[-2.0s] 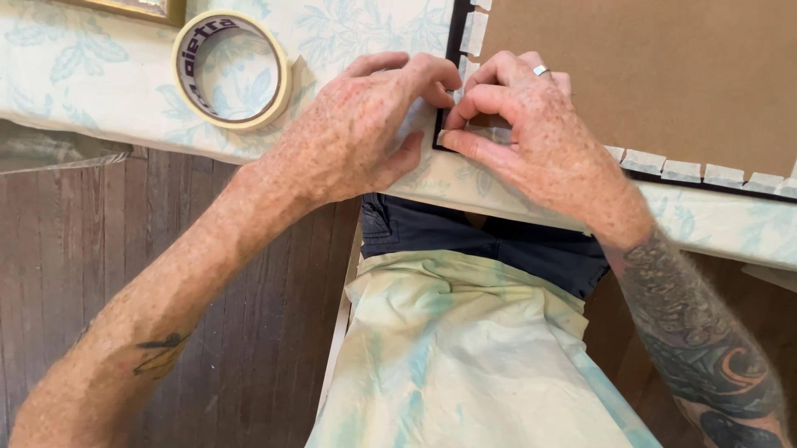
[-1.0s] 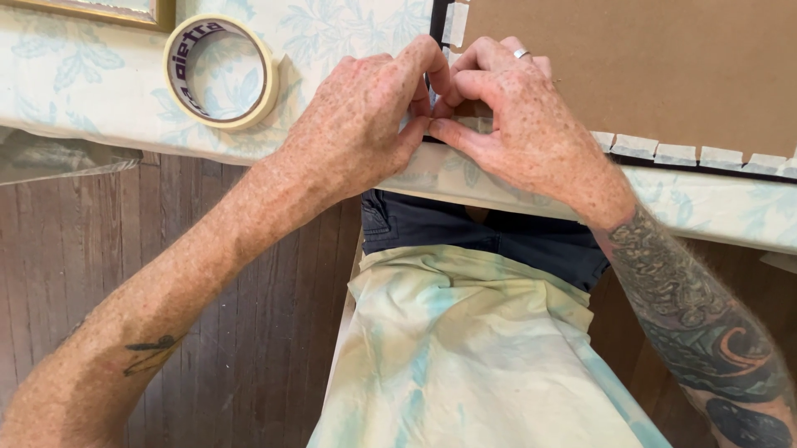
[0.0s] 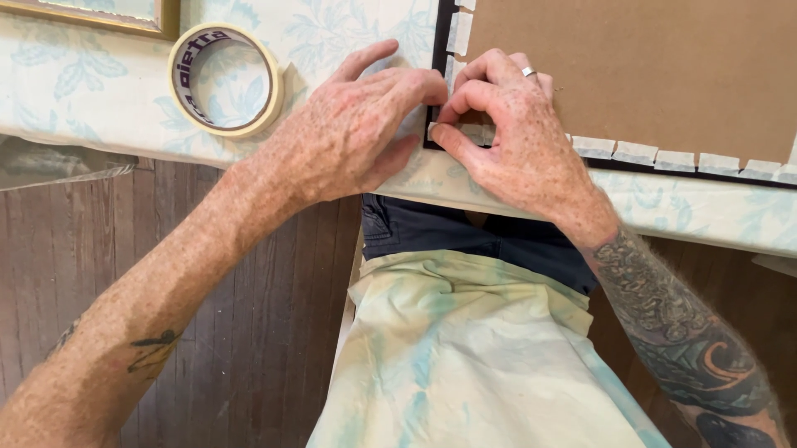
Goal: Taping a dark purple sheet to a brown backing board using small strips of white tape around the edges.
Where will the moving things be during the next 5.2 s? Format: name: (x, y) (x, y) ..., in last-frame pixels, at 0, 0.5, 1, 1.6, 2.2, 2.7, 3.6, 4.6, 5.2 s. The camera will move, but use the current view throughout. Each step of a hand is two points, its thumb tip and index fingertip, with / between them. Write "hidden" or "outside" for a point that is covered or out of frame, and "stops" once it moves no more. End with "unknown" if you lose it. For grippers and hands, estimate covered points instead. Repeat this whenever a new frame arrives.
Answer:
small strip of white tape: (435, 131) (437, 131) (438, 130) (437, 126) (441, 124) (445, 125) (452, 122) (451, 124) (445, 128)
left hand: (404, 131)/(433, 106) (418, 149)/(407, 140) (402, 152)/(418, 138) (415, 160)/(426, 137) (424, 152)/(435, 136) (422, 154)/(431, 138) (410, 157)/(429, 135) (416, 169)/(437, 129) (408, 178)/(434, 130)
right hand: (434, 132)/(443, 131) (437, 127)/(451, 131) (436, 127)/(449, 131) (443, 126)/(454, 129) (449, 126)/(457, 129) (441, 125)/(459, 130) (454, 125)/(481, 114) (471, 171)/(457, 126) (473, 169)/(458, 119)

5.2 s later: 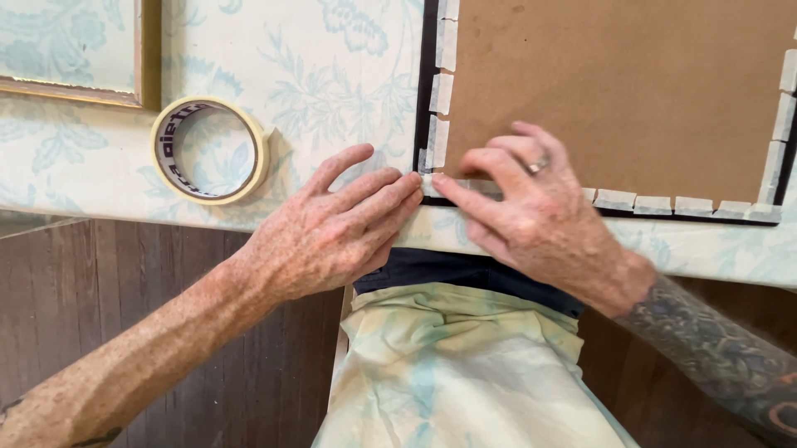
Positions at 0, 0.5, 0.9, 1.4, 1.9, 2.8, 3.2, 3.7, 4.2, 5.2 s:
brown backing board with dark purple sheet: (615, 90) (615, 90) (615, 90) (615, 90) (615, 90) (615, 90) (615, 90) (615, 90) (615, 90) (654, 62)
left hand: (396, 231)/(419, 188) (394, 229)/(417, 190) (391, 227)/(405, 191) (398, 232)/(421, 192) (427, 262)/(418, 204) (431, 263)/(406, 218) (432, 258)/(418, 206) (444, 243)/(431, 201) (438, 226)/(434, 157) (456, 186)/(414, 123)
right hand: (460, 219)/(443, 174) (461, 221)/(432, 184) (462, 222)/(444, 196) (468, 197)/(454, 185) (433, 179)/(453, 190) (417, 187)/(442, 194) (404, 182)/(424, 187) (458, 164)/(485, 183) (766, 152)/(772, 105) outside

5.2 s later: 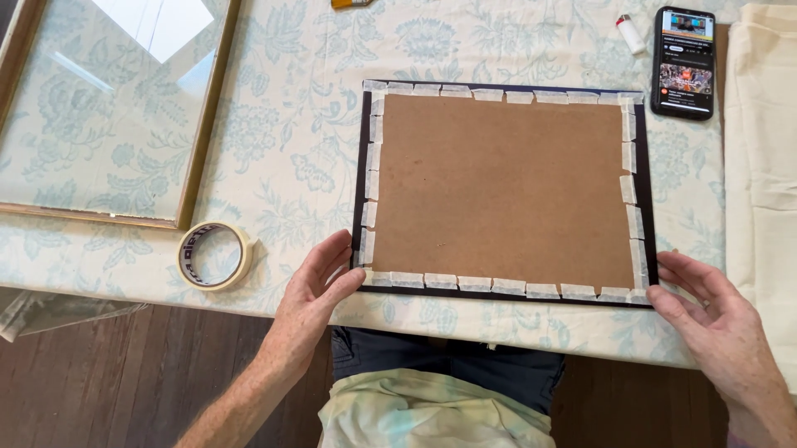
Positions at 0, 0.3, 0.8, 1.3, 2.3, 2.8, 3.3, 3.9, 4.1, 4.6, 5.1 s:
brown backing board with dark purple sheet: (503, 189) (499, 191) (474, 190) (495, 133) (511, 64) (552, 79) (551, 117) (547, 157) (548, 169) (543, 174) (502, 170)
small strip of white tape: (371, 277) (359, 277) (311, 252) hidden hidden hidden hidden hidden hidden hidden hidden
left hand: (356, 270)/(347, 232) (349, 259)/(349, 235) (323, 220)/(326, 200) (206, 78)/(264, 75) (307, 60)/(328, 36) (319, 84)/(351, 59) (319, 109)/(350, 89) outside outside outside outside
right hand: (657, 294)/(662, 260) (666, 280)/(663, 256) (646, 276)/(669, 239) (728, 173)/(705, 158) (723, 77)/(712, 59) (786, 101)/(728, 77) outside/(731, 117) (788, 192)/(732, 160) (796, 201)/(722, 163) (795, 203)/(722, 166) (760, 200)/(765, 180)

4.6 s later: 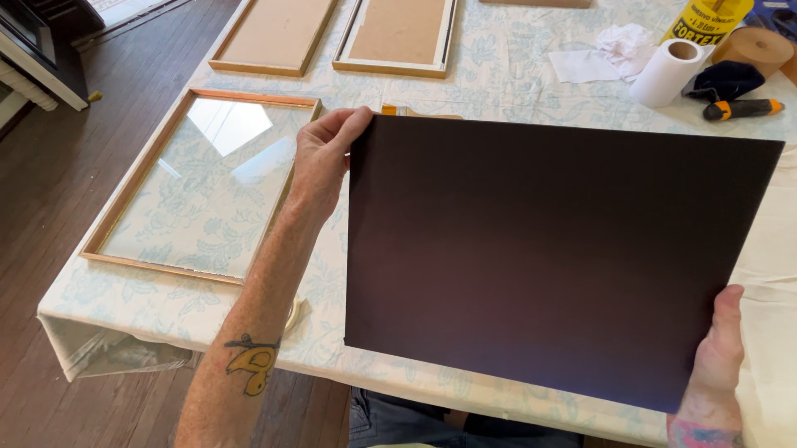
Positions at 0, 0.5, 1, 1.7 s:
brown backing board with dark purple sheet: (542, 256) (515, 252) (465, 224) (484, 175)
left hand: (367, 109)/(375, 122) (339, 104)/(366, 121) (290, 109)/(329, 116) (318, 131)/(346, 122)
right hand: (736, 285)/(686, 258) (719, 285)/(729, 272) (684, 279)/(683, 261) (676, 226)/(651, 204)

